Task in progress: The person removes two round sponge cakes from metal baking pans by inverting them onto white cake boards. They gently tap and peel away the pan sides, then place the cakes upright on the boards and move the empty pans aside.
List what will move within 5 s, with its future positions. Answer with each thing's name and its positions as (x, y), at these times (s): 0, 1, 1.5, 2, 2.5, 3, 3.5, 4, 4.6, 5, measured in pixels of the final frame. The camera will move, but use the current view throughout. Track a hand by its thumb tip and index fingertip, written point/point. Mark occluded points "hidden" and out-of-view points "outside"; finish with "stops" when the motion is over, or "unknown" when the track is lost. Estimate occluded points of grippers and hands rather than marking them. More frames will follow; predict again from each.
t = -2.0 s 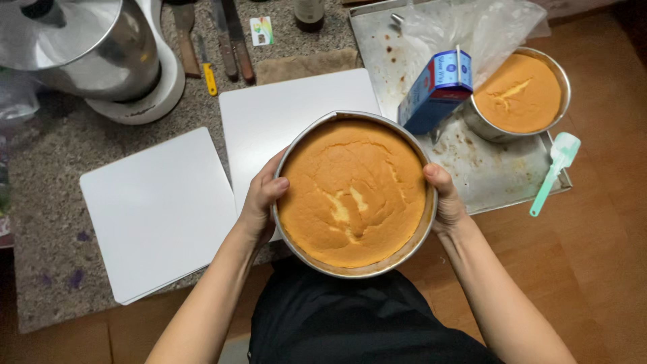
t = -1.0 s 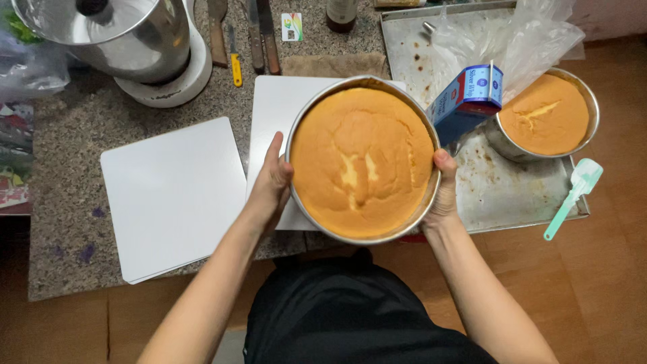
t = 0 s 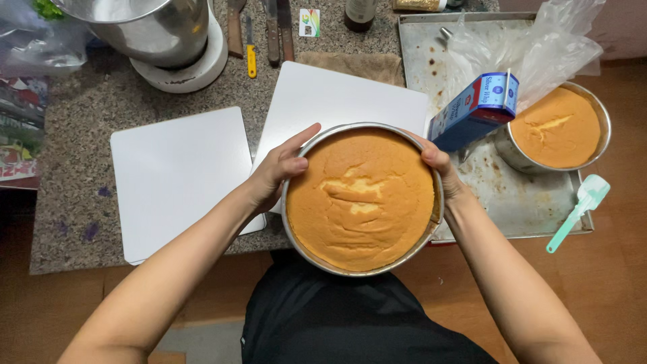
round golden sponge cake: (360, 200) (364, 145) (369, 144) (374, 122) (376, 119) (382, 123) (375, 120) (362, 124) (360, 113) (363, 102)
round metal cake pan ring: (363, 200) (364, 145) (359, 147) (358, 130) (356, 126) (360, 127) (353, 127) (340, 136) (341, 150) (347, 146)
left hand: (309, 166)/(314, 128) (275, 149)/(310, 152) (278, 158)/(313, 159) (308, 180)/(325, 173) (297, 156)/(320, 146) (302, 163)/(324, 161) (288, 162)/(319, 154) (294, 175)/(312, 167) (308, 189)/(293, 157) (295, 155)/(329, 104)
right hand: (425, 153)/(381, 134) (445, 136)/(398, 117) (443, 129)/(404, 113) (449, 131)/(406, 116) (443, 134)/(404, 113) (443, 133)/(405, 111) (438, 139)/(392, 118) (422, 154)/(372, 146) (407, 157)/(366, 162) (407, 134)/(367, 162)

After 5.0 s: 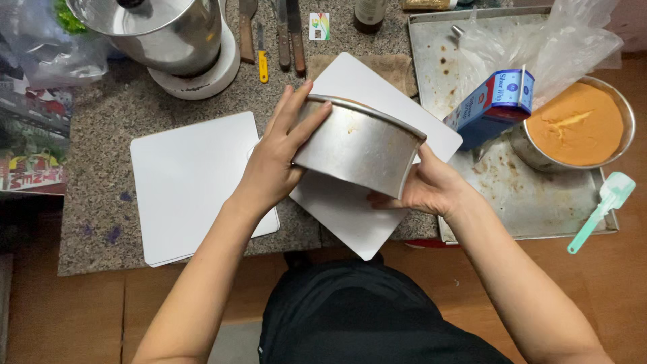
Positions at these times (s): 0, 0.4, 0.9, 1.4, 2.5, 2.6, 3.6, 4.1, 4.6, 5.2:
round golden sponge cake: (369, 102) (372, 89) (361, 86) (369, 84) (361, 119) (359, 119) (382, 91) (393, 105) (401, 132) (391, 120)
round metal cake pan ring: (355, 148) (368, 131) (362, 132) (368, 135) (317, 154) (316, 153) (346, 126) (343, 114) (346, 141) (345, 137)
left hand: (303, 159)/(334, 107) (318, 156)/(356, 103) (325, 143)/(342, 105) (333, 140)/(322, 99) (305, 178)/(302, 151) (328, 202)/(314, 172) (373, 179)/(361, 153) (370, 174)/(357, 154) (334, 146)/(339, 132) (327, 139)/(329, 129)
right hand: (416, 133)/(376, 162) (398, 161)/(410, 91) (389, 147)/(395, 104) (396, 149)/(405, 111) (363, 140)/(371, 103) (362, 137)/(370, 103) (393, 85)/(392, 61) (403, 58)/(401, 36) (413, 69)/(399, 60) (394, 101)/(401, 76)

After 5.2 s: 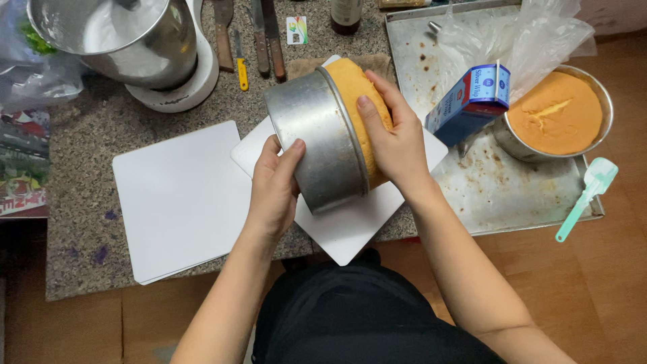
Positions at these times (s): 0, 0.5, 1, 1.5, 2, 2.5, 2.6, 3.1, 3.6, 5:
round golden sponge cake: (361, 119) (361, 120) (356, 124) (356, 127) (393, 126) (393, 134) (396, 138) (397, 159) (388, 160) (384, 151)
round metal cake pan ring: (317, 140) (322, 143) (319, 136) (315, 140) (335, 130) (337, 151) (339, 155) (325, 164) (259, 161) (504, 192)
round metal pan base disc: hidden hidden hidden hidden hidden hidden hidden (369, 130) (358, 145) hidden
left hand: (298, 142)/(302, 132) (307, 146)/(312, 129) (297, 133)/(307, 122) (293, 141)/(303, 126) (329, 160)/(328, 151) (327, 134)/(334, 125) (345, 133)/(364, 142) (327, 166)/(352, 165) (181, 152)/(220, 142) (466, 143)/(461, 171)
right hand: (362, 101)/(368, 75) (366, 110)/(361, 94) (356, 107)/(350, 88) (359, 110)/(352, 93) (404, 76)/(388, 67) (404, 121)/(402, 110) (410, 107)/(414, 98) (390, 95)/(379, 85) (380, 99)/(383, 88) (365, 147)/(378, 114)

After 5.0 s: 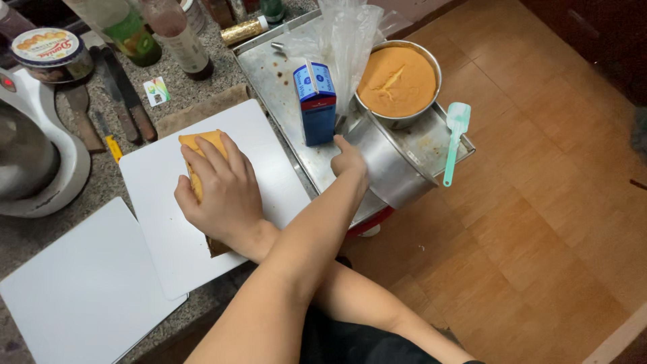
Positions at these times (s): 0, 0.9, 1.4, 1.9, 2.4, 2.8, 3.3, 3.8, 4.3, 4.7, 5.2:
round golden sponge cake: (208, 177) (179, 208) (154, 203) (155, 200) (188, 193) (164, 181) (181, 189) (180, 190) (166, 180) (175, 186) (174, 194)
round metal cake pan ring: (391, 162) (364, 170) stops
round metal pan base disc: hidden (166, 218) (145, 215) (142, 213) (170, 211) (144, 196) (159, 201) (160, 206) (147, 195) (156, 204) (156, 206)
left hand: (337, 134)/(352, 159) (146, 190)/(133, 173) (144, 200)/(130, 179) (148, 208)/(133, 178) (173, 217)/(132, 179) (161, 207)/(131, 170) (192, 216)/(146, 179) (191, 229)/(143, 186) (150, 211)/(139, 179) (178, 210)/(138, 180) (189, 228)/(152, 186)
right hand: (184, 181)/(186, 149) (158, 177)/(146, 161) (123, 193)/(106, 183) (126, 189)/(113, 179) (168, 140)/(177, 157) (167, 167)/(199, 116) (142, 170)/(131, 154) (161, 137)/(163, 116) (184, 153)/(208, 116) (161, 141)/(171, 120) (131, 175)/(125, 165)

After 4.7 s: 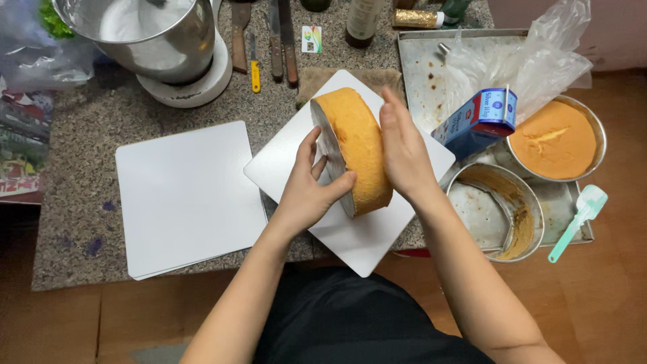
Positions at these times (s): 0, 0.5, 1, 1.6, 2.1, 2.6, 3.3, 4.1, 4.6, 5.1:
round golden sponge cake: (358, 151) (356, 157) (368, 164) (368, 152) (363, 167) (359, 164) (410, 134) (384, 147) (387, 142) (387, 142)
round metal pan base disc: (332, 158) (335, 161) (339, 164) (342, 152) (341, 164) (336, 168) (251, 175) (271, 160) (316, 153) (299, 164)
left hand: (354, 175)/(315, 125) (353, 196)/(324, 136) (357, 203)/(327, 135) (357, 173)/(327, 126) (365, 201)/(328, 138) (357, 205)/(319, 143) (210, 209)/(224, 166) (212, 205)/(239, 157) (262, 187)/(294, 147) (249, 199)/(278, 158)
right hand: (387, 108)/(384, 86) (341, 125)/(331, 111) (396, 100)/(389, 91) (397, 143)/(405, 98) (345, 121)/(337, 111) (380, 124)/(396, 97) (475, 134)/(436, 114) (443, 143)/(424, 148) (428, 185)/(430, 184) (444, 176)/(434, 174)

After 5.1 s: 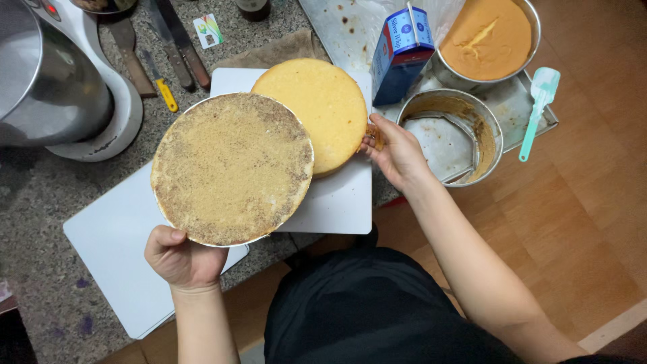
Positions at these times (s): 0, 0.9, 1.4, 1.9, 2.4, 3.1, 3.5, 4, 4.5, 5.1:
round metal pan base disc: (233, 169) (239, 160) (342, 175) (441, 139) (437, 142) stops
left hand: (177, 234)/(193, 177) (188, 221)/(205, 165) (296, 210)/(319, 176) (429, 162)/(429, 131) (430, 190)/(416, 163) (228, 160)/(219, 145) (253, 165)/(230, 136) (244, 151)/(241, 145) (239, 158)/(237, 156) (231, 160)/(230, 159)
right hand: (378, 119)/(370, 121) (355, 130)/(355, 132) (476, 112)/(473, 106) (505, 148)/(509, 134) (480, 167)/(483, 157) (352, 183)/(351, 175) (261, 167)/(259, 157) (229, 151)/(232, 147) (307, 186)/(313, 181) (342, 181)/(343, 177)

